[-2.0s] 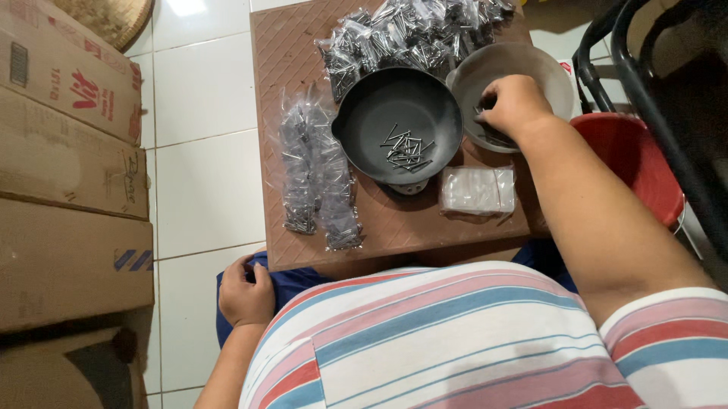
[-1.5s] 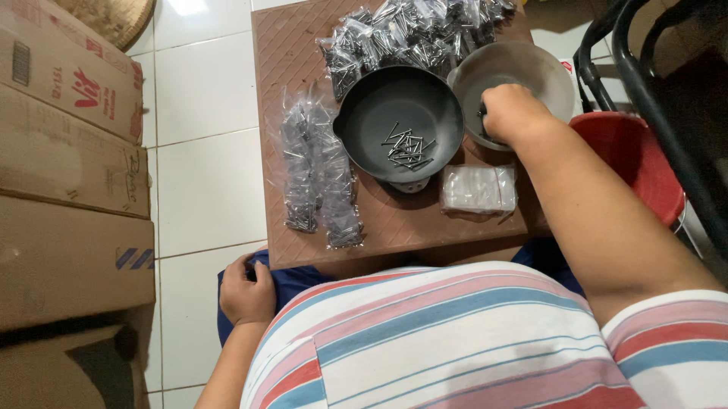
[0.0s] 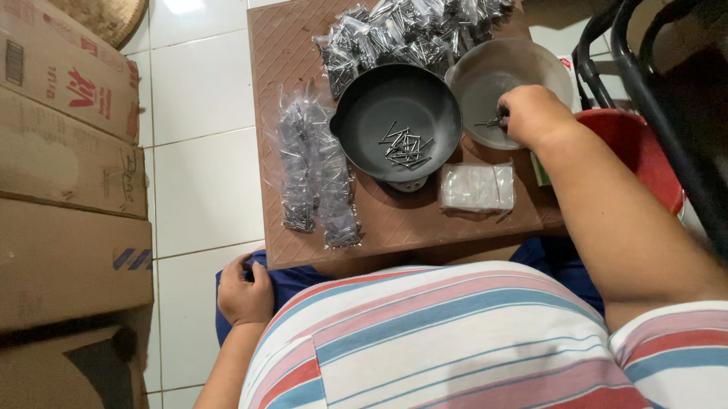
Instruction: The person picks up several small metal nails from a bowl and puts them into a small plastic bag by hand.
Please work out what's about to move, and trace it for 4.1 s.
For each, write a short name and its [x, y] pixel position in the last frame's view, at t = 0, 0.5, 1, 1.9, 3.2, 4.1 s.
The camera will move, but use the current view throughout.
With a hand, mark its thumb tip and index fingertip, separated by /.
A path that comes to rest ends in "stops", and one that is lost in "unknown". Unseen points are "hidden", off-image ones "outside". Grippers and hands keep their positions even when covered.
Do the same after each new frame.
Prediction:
pinch of small metal nails: [498, 119] [503, 89] [398, 134] hidden hidden hidden
right hand: [505, 126]/[504, 118] [509, 98]/[509, 91] [406, 139]/[399, 135] [497, 127]/[494, 117] [424, 127]/[417, 107] [515, 125]/[509, 111]

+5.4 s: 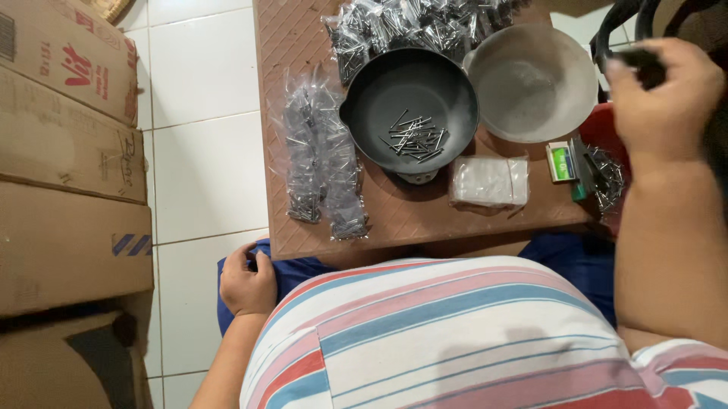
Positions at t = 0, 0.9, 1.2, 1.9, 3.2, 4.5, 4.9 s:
right hand: [614, 61]/[624, 49] [571, 171]/[576, 154] [583, 175]/[592, 174] [600, 191]/[609, 184] [457, 106]/[440, 97] [495, 126]/[480, 117] [426, 132]/[414, 136]

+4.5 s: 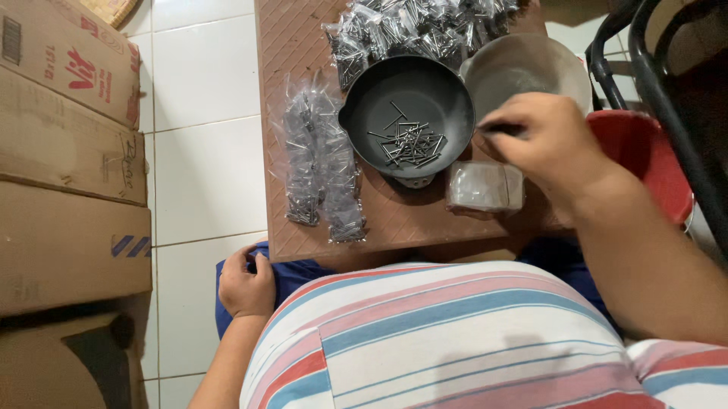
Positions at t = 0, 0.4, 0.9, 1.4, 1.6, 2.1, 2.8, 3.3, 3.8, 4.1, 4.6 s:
right hand: [495, 133]/[479, 124] [426, 137]/[414, 141] [424, 140]/[419, 145] [425, 130]/[424, 131] [453, 99]/[450, 96] [540, 108]/[546, 98] [508, 98]/[515, 86] [419, 149]/[423, 138] [426, 138]/[428, 128] [433, 116]/[434, 115] [539, 106]/[534, 102]

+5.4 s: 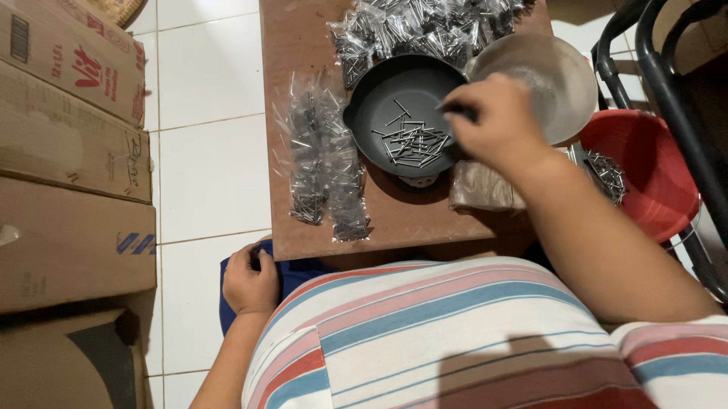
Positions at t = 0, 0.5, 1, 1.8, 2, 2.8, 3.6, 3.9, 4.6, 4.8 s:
small clear plastic bag: hidden hidden hidden hidden hidden [483, 184] [478, 183] [479, 182] [455, 185] [406, 190]
left hand: [260, 255]/[259, 245] [260, 255]/[260, 246] [260, 254]/[259, 245] [260, 254]/[260, 247] [260, 255]/[260, 246] [262, 252]/[259, 249] [262, 255]/[258, 249] [260, 256]/[256, 251] [328, 235]/[338, 217] [402, 208]/[416, 189]
right hand: [451, 116]/[442, 104] [507, 95]/[508, 80] [532, 122]/[534, 113] [529, 128]/[522, 118] [537, 132]/[529, 117] [500, 190]/[502, 186] [488, 194]/[491, 184] [493, 188]/[492, 183] [470, 189]/[464, 182] [413, 191]/[413, 185]

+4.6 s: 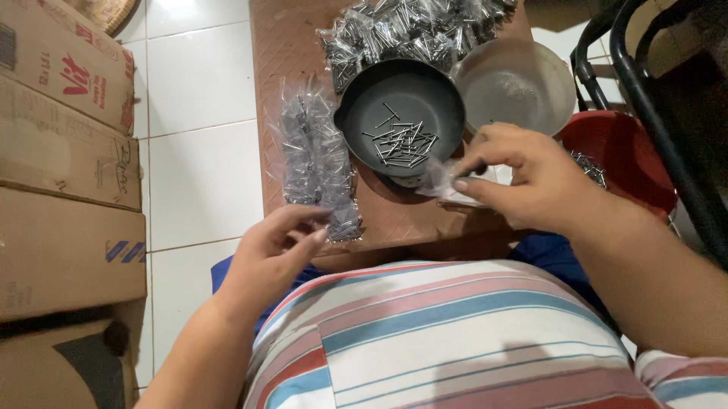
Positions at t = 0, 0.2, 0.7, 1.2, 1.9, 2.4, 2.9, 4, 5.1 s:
small clear plastic bag: [444, 182] [397, 187] [411, 183] [406, 185] [402, 183] [401, 187] [408, 223] [386, 113] [379, 140]
left hand: [322, 234]/[331, 217] [394, 204]/[407, 186] [396, 187]/[393, 173] [379, 188]/[381, 193] [378, 184]/[380, 189] [384, 189]/[382, 186] [399, 222]/[413, 194] [357, 123]/[376, 118] [362, 131]/[372, 119]
right hand: [458, 185]/[452, 179] [404, 188]/[404, 182] [421, 178]/[419, 157] [429, 160]/[432, 156] [428, 188]/[434, 165] [418, 200]/[417, 177] [419, 220]/[409, 216] [394, 124]/[384, 123] [402, 152]/[398, 139]

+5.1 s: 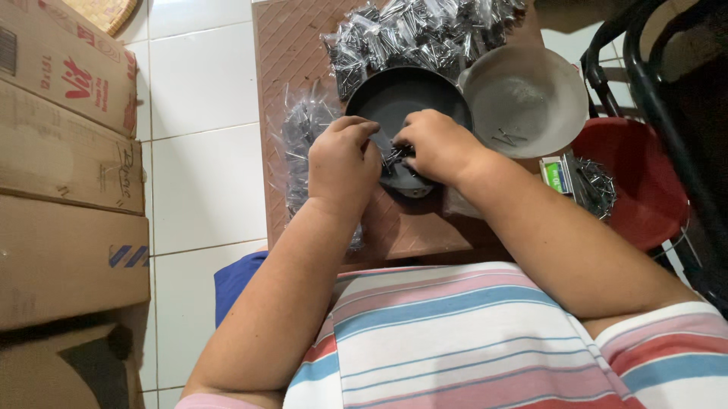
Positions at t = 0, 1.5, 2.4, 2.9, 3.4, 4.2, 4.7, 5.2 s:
small clear plastic bag: [383, 150] [407, 156] [410, 160] [402, 159] [405, 158] [408, 159] [408, 158] [400, 158]
bunch of small metal nails: [397, 155] [414, 159] [415, 167] [408, 166] [411, 165] [414, 165] [415, 163] [407, 166]
left hand: [367, 141]/[377, 129] [394, 150]/[399, 130] [387, 146]/[391, 130] [377, 141]/[387, 128] [377, 142]/[389, 129] [389, 143]/[395, 126] [385, 145]/[396, 129] [374, 144]/[390, 125]
right hand: [407, 161]/[403, 147] [417, 140]/[405, 136] [394, 137]/[388, 121] [423, 168]/[417, 148] [420, 143]/[415, 132] [397, 136]/[395, 121] [410, 128]/[398, 118] [424, 161]/[414, 149]

